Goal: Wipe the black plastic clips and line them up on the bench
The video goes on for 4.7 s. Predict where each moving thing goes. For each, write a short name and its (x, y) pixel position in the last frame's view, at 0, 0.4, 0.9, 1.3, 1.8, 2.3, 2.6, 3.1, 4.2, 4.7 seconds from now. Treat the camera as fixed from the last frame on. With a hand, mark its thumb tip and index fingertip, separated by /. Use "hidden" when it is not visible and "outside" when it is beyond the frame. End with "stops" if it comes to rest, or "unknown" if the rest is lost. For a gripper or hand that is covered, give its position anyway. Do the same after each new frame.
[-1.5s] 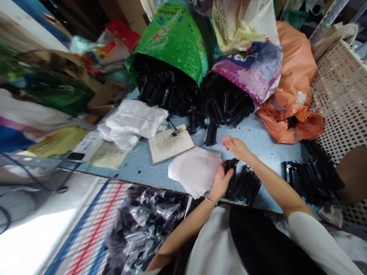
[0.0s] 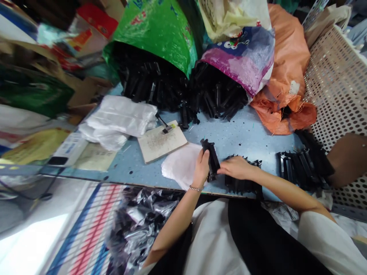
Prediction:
black plastic clip: (211, 159) (222, 169) hidden hidden hidden hidden hidden hidden hidden hidden
black plastic clip: hidden hidden (225, 161) (215, 161) (215, 171) (222, 167) (226, 158) (211, 178) (208, 170) (178, 236)
clear plastic bag: hidden hidden hidden hidden hidden hidden (195, 164) (197, 174) (203, 170) (176, 237)
right hand: (217, 166)/(223, 167) (232, 111)/(235, 114) (232, 158)/(236, 157) (223, 166)/(228, 165) (254, 174)/(258, 166) (228, 184)/(228, 170) (228, 175)/(226, 171) (222, 184)/(217, 190) (218, 172)/(211, 179) (223, 179)/(224, 170)

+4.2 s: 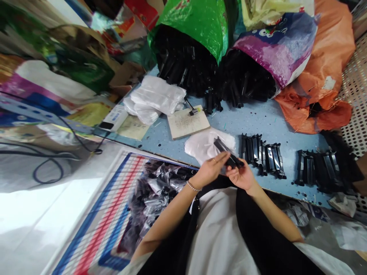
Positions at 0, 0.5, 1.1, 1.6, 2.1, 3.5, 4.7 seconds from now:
black plastic clip: (228, 154) (196, 206) hidden hidden hidden hidden hidden
bunch of black plastic clips: (247, 148) (247, 148) (246, 150) (246, 148) (233, 162) hidden hidden
bunch of black plastic clips: hidden hidden hidden (260, 150) (260, 150) (258, 149) (236, 157)
clear plastic bag: (224, 153) (194, 205) hidden hidden hidden hidden hidden
clear plastic bag: hidden hidden hidden (214, 152) (220, 156) hidden hidden
left hand: (218, 164)/(227, 153) (191, 201)/(204, 195) (208, 170)/(208, 171) (220, 152)/(218, 153) (213, 156)/(221, 145) (178, 164)/(175, 170) (216, 156)/(225, 146)
right hand: (237, 158)/(229, 163) (242, 164)/(243, 157) (248, 158)/(253, 154) (251, 154)/(251, 155) (235, 168)/(230, 169) (257, 148)/(258, 141) (240, 164)/(236, 164)

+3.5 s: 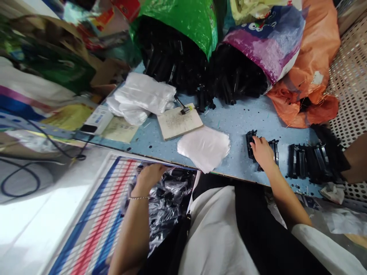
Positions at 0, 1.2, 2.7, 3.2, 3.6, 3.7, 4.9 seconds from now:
bunch of black plastic clips: (252, 145) (230, 154) hidden hidden hidden hidden hidden
bunch of black plastic clips: (263, 153) (263, 153) (263, 150) (251, 152) (232, 159) (229, 158) hidden
left hand: (171, 164)/(169, 170) (210, 154)/(219, 143) (176, 168)/(175, 171) (215, 152)/(212, 154) (210, 150)/(208, 149) (205, 151)/(211, 149) (174, 171)/(173, 174)
right hand: (251, 144)/(252, 137) (235, 160)/(231, 161) (264, 155)/(266, 147) (253, 156)/(250, 155) (231, 162)/(227, 163) (231, 162)/(226, 164) (266, 151)/(268, 146)

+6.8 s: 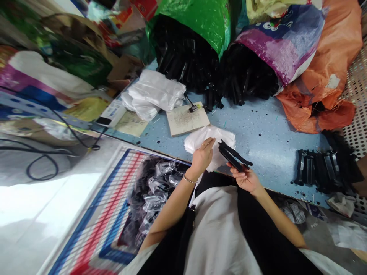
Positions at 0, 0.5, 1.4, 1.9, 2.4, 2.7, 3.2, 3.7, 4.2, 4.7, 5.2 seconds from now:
black plastic clip: hidden hidden hidden hidden hidden (228, 108) (250, 145) (252, 137) (247, 139) (266, 157) (266, 157)
black plastic clip: hidden hidden hidden hidden hidden hidden hidden hidden (237, 104) (245, 137) (240, 140)
clear plastic bag: (217, 153) (227, 149) hidden hidden hidden hidden hidden hidden hidden hidden hidden
left hand: (211, 150)/(217, 140) (217, 159)/(223, 146) (177, 181)/(176, 182) (188, 164)/(184, 166) (223, 99)/(213, 90) (230, 118)/(228, 111) (257, 140)/(253, 144) (256, 130)/(251, 129) (251, 141)/(249, 136) (251, 129)/(248, 127) (242, 133)/(242, 131)
right hand: (237, 164)/(229, 163) (240, 166)/(231, 165) (227, 170)/(225, 165) (231, 168)/(229, 165) (243, 152)/(240, 152) (252, 143)/(248, 142) (259, 135)/(257, 139) (249, 154)/(251, 159) (234, 111)/(234, 108) (250, 122)/(251, 127) (244, 134)/(246, 142)

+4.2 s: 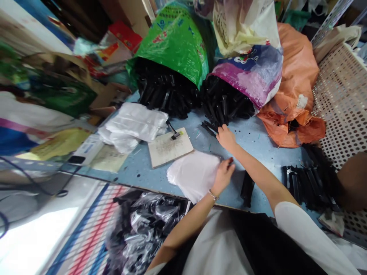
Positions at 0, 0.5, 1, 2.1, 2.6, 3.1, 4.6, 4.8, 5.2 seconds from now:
black plastic clip: (231, 163) (246, 188) (246, 188) hidden hidden hidden hidden hidden hidden
black plastic clip: (218, 128) (227, 164) (224, 165) (234, 184) hidden hidden hidden hidden hidden
black plastic clip: hidden hidden hidden (220, 158) (230, 179) (231, 183) hidden hidden hidden
black plastic clip: hidden hidden hidden hidden hidden hidden (221, 169) (225, 176) (228, 181)
black plastic clip: hidden hidden hidden (223, 110) (223, 110) (223, 110) (223, 110) (223, 106) (227, 121)
left hand: (235, 164)/(234, 159) (230, 158)/(229, 152) (225, 159)/(225, 155) (223, 151)/(224, 148) (227, 171)/(229, 161) (226, 164)/(228, 156) (221, 161)/(218, 157) (226, 171)/(227, 164) (220, 162)/(221, 155)
right hand: (217, 134)/(217, 132) (229, 149)/(232, 151) (227, 160)/(230, 166) (230, 156)/(230, 163) (228, 119)/(231, 126) unknown

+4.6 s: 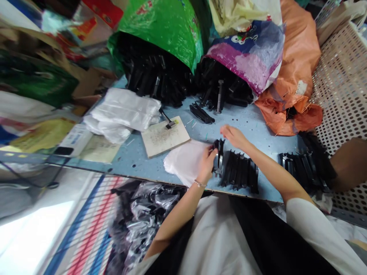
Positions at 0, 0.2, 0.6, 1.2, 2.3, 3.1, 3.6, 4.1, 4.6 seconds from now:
black plastic clip: (218, 157) (223, 164) (226, 168) hidden hidden hidden hidden hidden hidden
black plastic clip: (220, 96) (220, 93) (224, 108) (224, 158) (206, 214) (203, 155) (202, 181) (181, 179) (110, 200)
clear plastic bag: hidden hidden hidden hidden hidden (194, 170) (194, 171) (187, 171) (99, 212)
left hand: (219, 150)/(216, 146) (224, 159)/(224, 152) (218, 150)/(218, 144) (228, 150)/(226, 150) unknown
right hand: (220, 128)/(220, 135) (216, 103)/(223, 102) (226, 114)/(224, 120) (229, 145)/(230, 149) (227, 196)/(215, 189) (208, 159)/(206, 160) (214, 175)/(203, 191) (201, 188)/(200, 193) (204, 193)/(199, 188)

